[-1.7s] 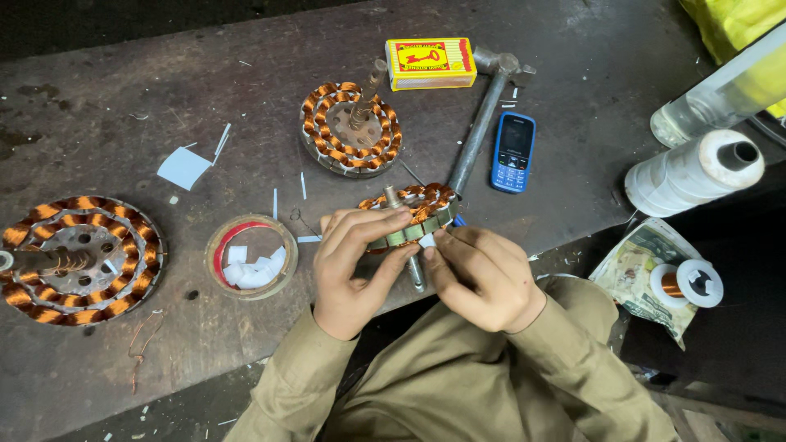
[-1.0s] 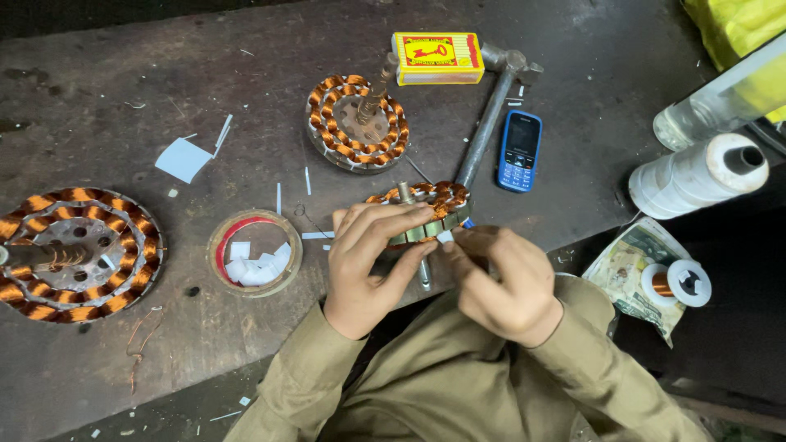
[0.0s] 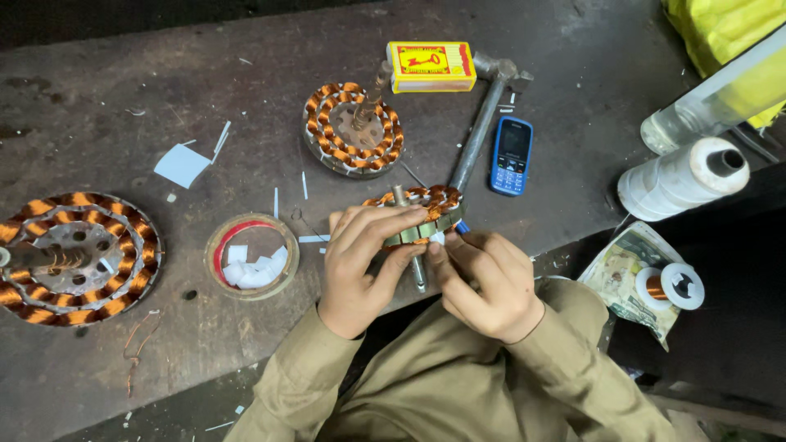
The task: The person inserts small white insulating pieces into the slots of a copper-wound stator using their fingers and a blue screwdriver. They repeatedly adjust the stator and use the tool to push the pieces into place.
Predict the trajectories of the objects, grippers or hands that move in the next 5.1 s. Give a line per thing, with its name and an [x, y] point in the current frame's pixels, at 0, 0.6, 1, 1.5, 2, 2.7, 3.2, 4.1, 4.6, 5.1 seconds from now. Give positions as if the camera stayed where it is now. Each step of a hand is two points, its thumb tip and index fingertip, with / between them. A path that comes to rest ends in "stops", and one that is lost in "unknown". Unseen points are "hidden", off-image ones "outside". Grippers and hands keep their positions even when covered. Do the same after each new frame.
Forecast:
copper-wound stator with shaft: [411, 221] [415, 220] [406, 225] [407, 224] [418, 223] [419, 223] [422, 221] [427, 221] stops
blue screwdriver: [462, 227] [462, 227] [462, 227] [462, 227] [462, 227] [573, 276] [577, 272] [540, 276] [531, 299] [512, 322]
left hand: [422, 246]/[419, 211] [439, 261]/[421, 211] [434, 246]/[414, 218] [436, 241]/[416, 215] [441, 249]/[416, 210] [439, 244]/[402, 207] [446, 242]/[418, 207] [447, 241]/[428, 208] [445, 244]/[429, 204] [440, 241]/[430, 208]
right hand: [437, 245]/[437, 249] [439, 272]/[448, 191] [434, 249]/[439, 198] [433, 244]/[438, 200] [460, 253]/[484, 225] [634, 288]/[623, 275] [657, 298]/[618, 269] [602, 303]/[580, 269] [570, 339]/[564, 299] [520, 350]/[536, 335]

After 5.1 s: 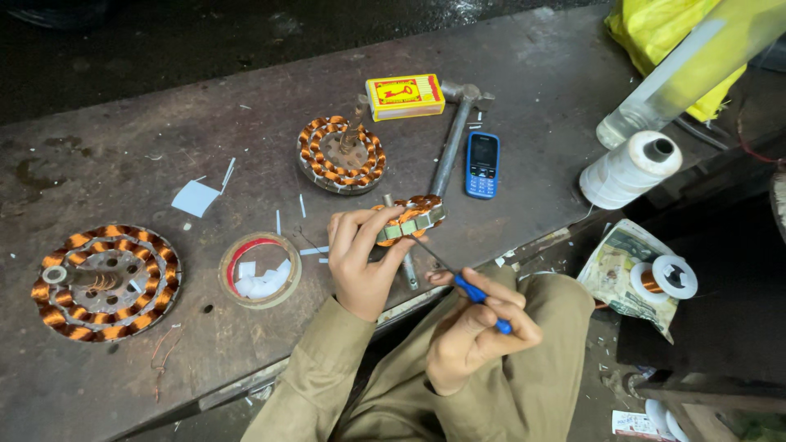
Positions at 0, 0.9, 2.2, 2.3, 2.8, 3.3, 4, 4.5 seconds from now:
blue screwdriver: [470, 290] [469, 269] [433, 306] [408, 300] [384, 285] [391, 290] stops
small white insulating piece: hidden hidden hidden hidden hidden hidden [373, 301] [410, 249]
left hand: [411, 237]/[395, 208] [417, 243]/[397, 205] [398, 244]/[393, 216] [389, 248]/[389, 220] [285, 263]/[289, 245] [287, 274]/[297, 256] [361, 304]/[363, 262] [392, 261]/[386, 227]
right hand: [481, 314]/[498, 304] [476, 279]/[496, 271] [424, 306]/[434, 303] [404, 302]/[409, 299] [384, 294]/[388, 286] [374, 320]/[383, 328] [378, 307]/[375, 289] [432, 257]/[420, 248]

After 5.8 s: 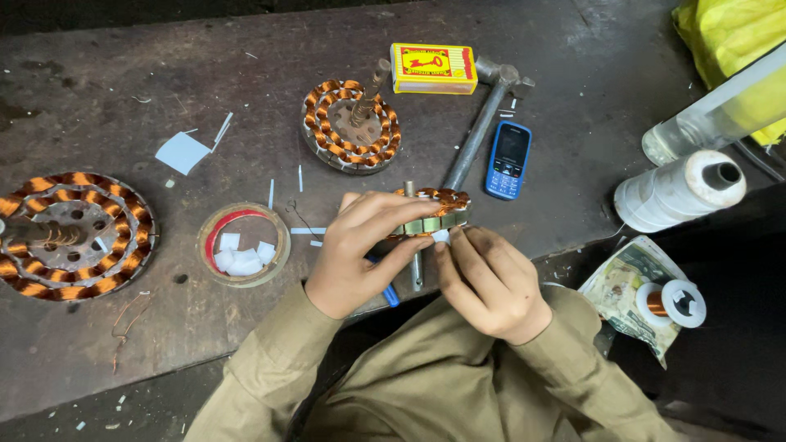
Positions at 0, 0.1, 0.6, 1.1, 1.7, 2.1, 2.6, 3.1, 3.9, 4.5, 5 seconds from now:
left hand: [427, 242]/[432, 207] [427, 242]/[434, 206] [427, 238]/[433, 202] [426, 237]/[434, 200] [425, 238]/[433, 200] [425, 237]/[432, 200] [426, 239]/[432, 200] [423, 235]/[433, 197] [429, 259]/[431, 200] [445, 247]/[426, 199] [443, 236]/[428, 199]
right hand: [446, 245]/[447, 248] [447, 247]/[445, 244] [449, 248]/[445, 241] [451, 271]/[443, 236] [447, 267]/[442, 238] [445, 257]/[438, 241] [450, 250]/[439, 241] [455, 264]/[438, 246] [442, 247]/[452, 222] [436, 241]/[453, 197] [434, 235]/[454, 200]

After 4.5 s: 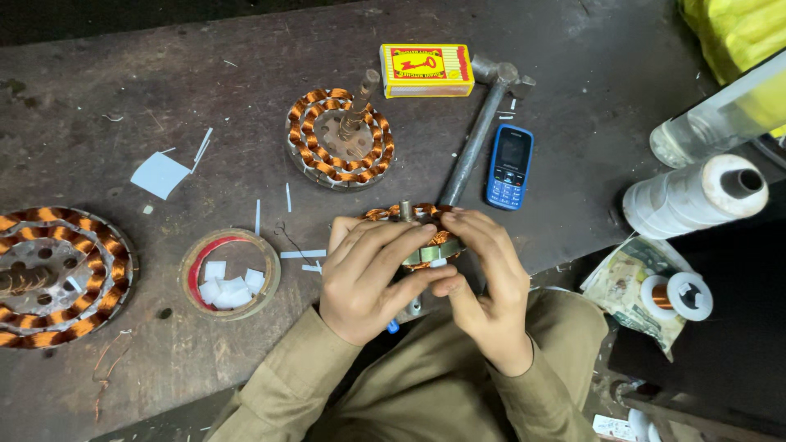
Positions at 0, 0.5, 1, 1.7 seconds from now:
copper-wound stator with shaft: [411, 241] [416, 239] [424, 247] [427, 247]
left hand: [446, 275]/[424, 228] [443, 263]/[426, 227] [435, 276]/[414, 225] [432, 265]/[424, 232]
right hand: [436, 269]/[453, 221] [433, 264]/[454, 224] [404, 324]/[434, 306] [388, 331]/[406, 319]

